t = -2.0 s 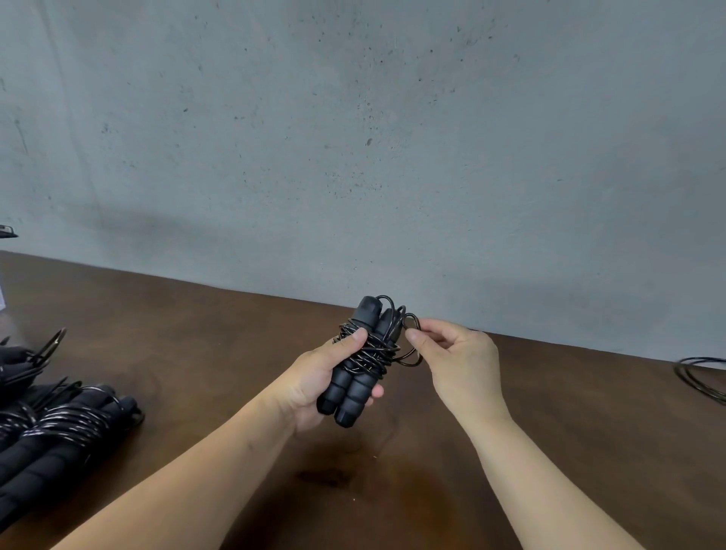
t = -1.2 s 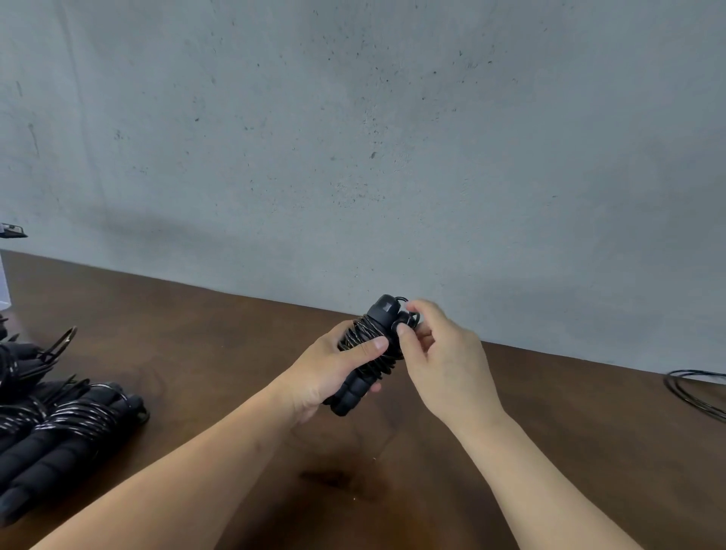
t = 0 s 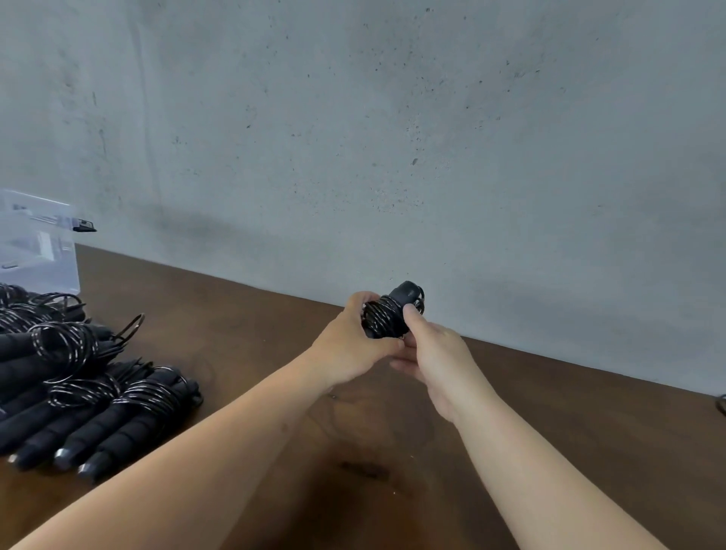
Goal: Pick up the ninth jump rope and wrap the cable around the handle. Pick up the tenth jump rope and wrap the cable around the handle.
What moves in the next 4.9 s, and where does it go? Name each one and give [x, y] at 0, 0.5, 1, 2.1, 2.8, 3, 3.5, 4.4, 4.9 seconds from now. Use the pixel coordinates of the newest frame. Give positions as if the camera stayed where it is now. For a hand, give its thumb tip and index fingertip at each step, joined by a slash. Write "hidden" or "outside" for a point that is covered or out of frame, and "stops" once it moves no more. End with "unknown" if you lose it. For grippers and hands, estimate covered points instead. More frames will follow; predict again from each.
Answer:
black jump rope with foam handles: [389, 315] [288, 311] [111, 357] [146, 367] stops
left hand: [404, 341]/[385, 299] [270, 302]/[283, 277] [94, 345]/[113, 317] [325, 316]/[303, 341] outside outside outside outside outside
right hand: [405, 308]/[387, 327] [303, 306]/[294, 321] [133, 352]/[138, 368] [350, 322]/[365, 358] outside outside outside outside outside

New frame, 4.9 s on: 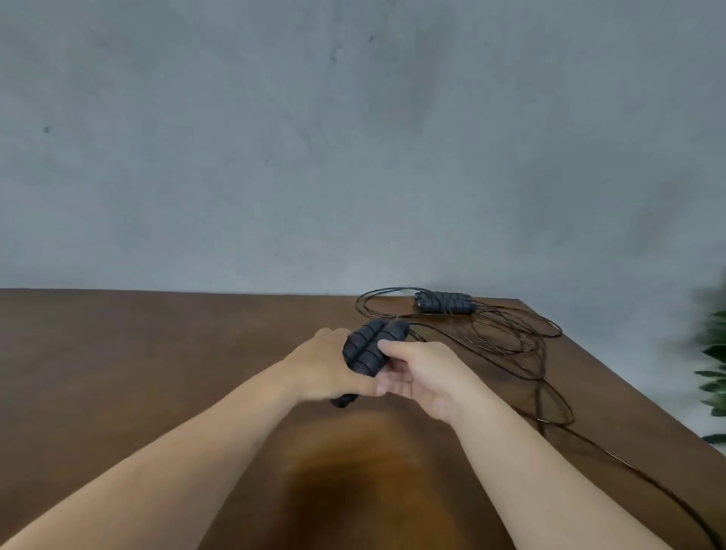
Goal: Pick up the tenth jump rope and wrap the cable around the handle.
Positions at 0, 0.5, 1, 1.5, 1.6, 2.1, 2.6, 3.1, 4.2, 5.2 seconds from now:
black jump rope with foam handles: [369, 354] [199, 297] [88, 258] [66, 279] [59, 281] [55, 274] [43, 243] [44, 262] [0, 187] outside
left hand: [388, 390]/[366, 364] [197, 324]/[217, 311] [118, 273]/[133, 275] [85, 315]/[107, 291] [79, 316]/[102, 294] [45, 309]/[93, 289] [44, 273]/[74, 257] [49, 292]/[64, 260] [7, 222]/[36, 206] [29, 187]/[44, 184]
right hand: [377, 347]/[372, 352] [296, 271]/[279, 286] [112, 315]/[108, 334] [82, 320]/[98, 328] [80, 311]/[94, 314] [88, 257]/[98, 256] [76, 267]/[64, 284] [72, 280]/[88, 289] [96, 281]/[84, 262] [54, 205]/[43, 196]

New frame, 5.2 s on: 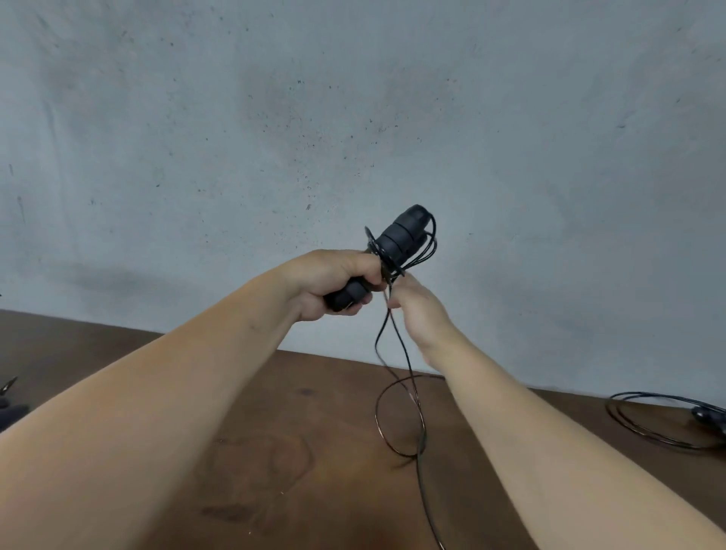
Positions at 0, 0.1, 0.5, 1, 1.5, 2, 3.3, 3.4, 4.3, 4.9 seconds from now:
black jump rope with foam handles: [383, 255] [377, 247] [338, 268] [333, 296] [392, 371] [410, 310] [344, 210] [328, 202] [406, 226] [301, 234]
left hand: [375, 282]/[385, 278] [372, 273]/[382, 270] [329, 283]/[353, 284] [336, 310]/[338, 313] [374, 391]/[399, 360] [396, 351]/[413, 327] [345, 233]/[351, 230] [331, 224]/[336, 223] [405, 250]/[410, 247] [306, 251]/[308, 253]
right hand: [383, 298]/[373, 288] [368, 295]/[353, 295] [376, 328]/[374, 358] [378, 369]/[394, 393] [398, 347]/[408, 338] [404, 328]/[405, 338] [460, 321]/[457, 337] [493, 323]/[507, 340] [403, 344]/[424, 353] [523, 364]/[521, 365]

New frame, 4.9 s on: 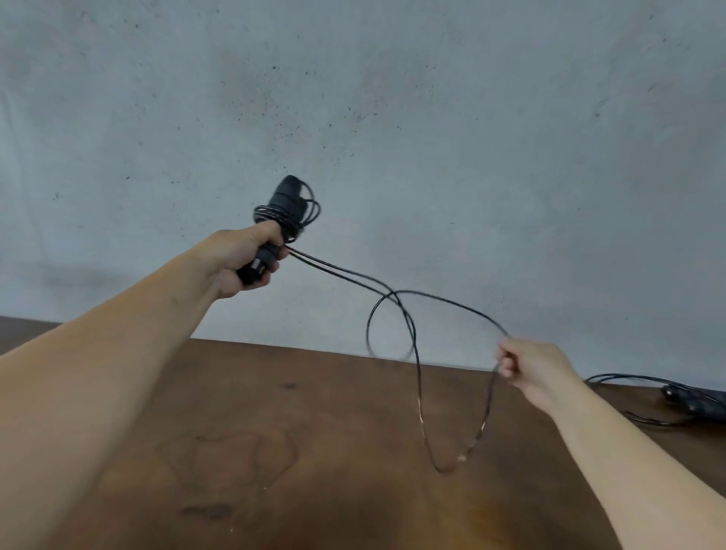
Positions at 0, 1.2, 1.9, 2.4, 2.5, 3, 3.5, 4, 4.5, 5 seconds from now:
black jump rope with foam handles: [277, 226] [312, 215] [294, 228] [295, 257] [297, 258] [292, 263] [313, 276] [375, 330] [375, 342] [360, 359]
left hand: [283, 243]/[285, 245] [318, 229]/[319, 230] [300, 243]/[300, 244] [300, 274]/[300, 276] [301, 277]/[299, 277] [295, 282]/[293, 283] [313, 298]/[308, 295] [392, 366]/[361, 300] [365, 374]/[360, 329] [344, 371]/[338, 355]
right hand: [502, 351]/[500, 351] [415, 366]/[404, 354] [480, 293]/[479, 288] [497, 297]/[521, 309] [506, 307]/[524, 319] [527, 320]/[535, 351] [522, 380]/[523, 385] [384, 300]/[384, 318] [395, 297]/[417, 311] [469, 361]/[463, 352]

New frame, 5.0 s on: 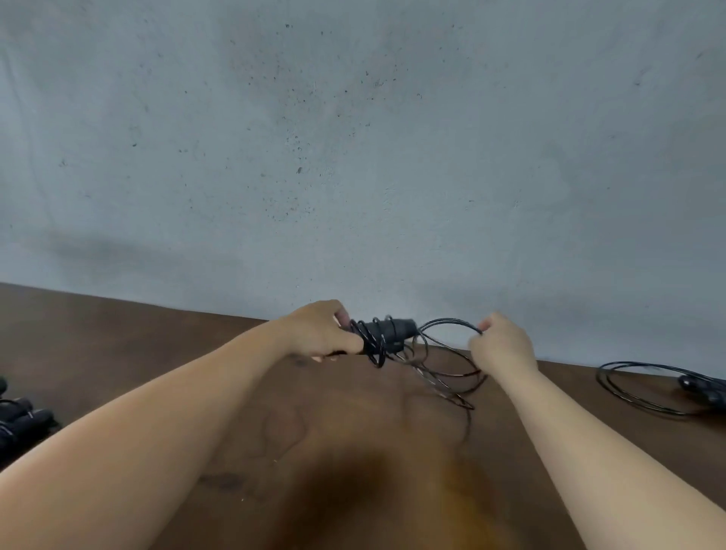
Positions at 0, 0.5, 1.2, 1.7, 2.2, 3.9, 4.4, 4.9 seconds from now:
black jump rope with foam handles: [372, 337] [378, 338] [382, 305] [390, 268] [605, 49] outside [580, 188] [653, 246]
left hand: [357, 348]/[351, 332] [362, 317]/[368, 338] [348, 308]/[352, 318] [371, 253]/[382, 272] [432, 348]/[428, 344] [367, 339]/[336, 323] [281, 253]/[298, 255] [246, 286]/[249, 296]
right hand: [484, 343]/[478, 334] [432, 283]/[418, 288] [397, 325]/[413, 322] [404, 299]/[402, 278] [552, 83]/[554, 95] unknown

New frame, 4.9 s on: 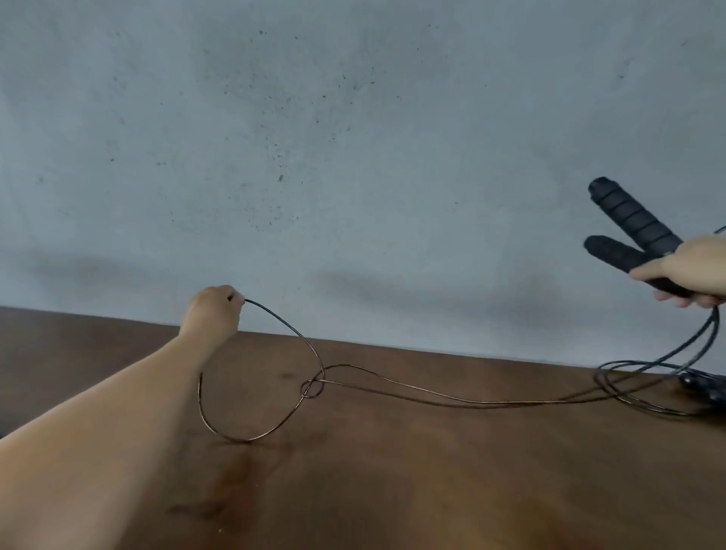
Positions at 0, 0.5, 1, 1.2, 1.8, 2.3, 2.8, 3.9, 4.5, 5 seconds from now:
black jump rope with foam handles: [641, 244] [535, 329] [439, 346] [409, 351] [454, 379] [527, 405] [505, 418] [454, 419] [426, 433] [433, 428]
left hand: [226, 300]/[230, 311] [331, 395]/[314, 391] [326, 379]/[337, 369] [322, 378]/[346, 363] [291, 311]/[300, 308] [288, 305]/[291, 315] [312, 284]/[316, 299] [243, 318]/[227, 329] [374, 251]/[359, 221] [359, 349]/[364, 368]
right hand: [626, 288]/[656, 293] [541, 367]/[556, 362] [441, 384]/[450, 388] [407, 391]/[408, 391] [447, 402]/[455, 412] [518, 408]/[533, 426] [489, 368]/[507, 373] outside [423, 112]/[418, 118] [409, 305]/[403, 313]

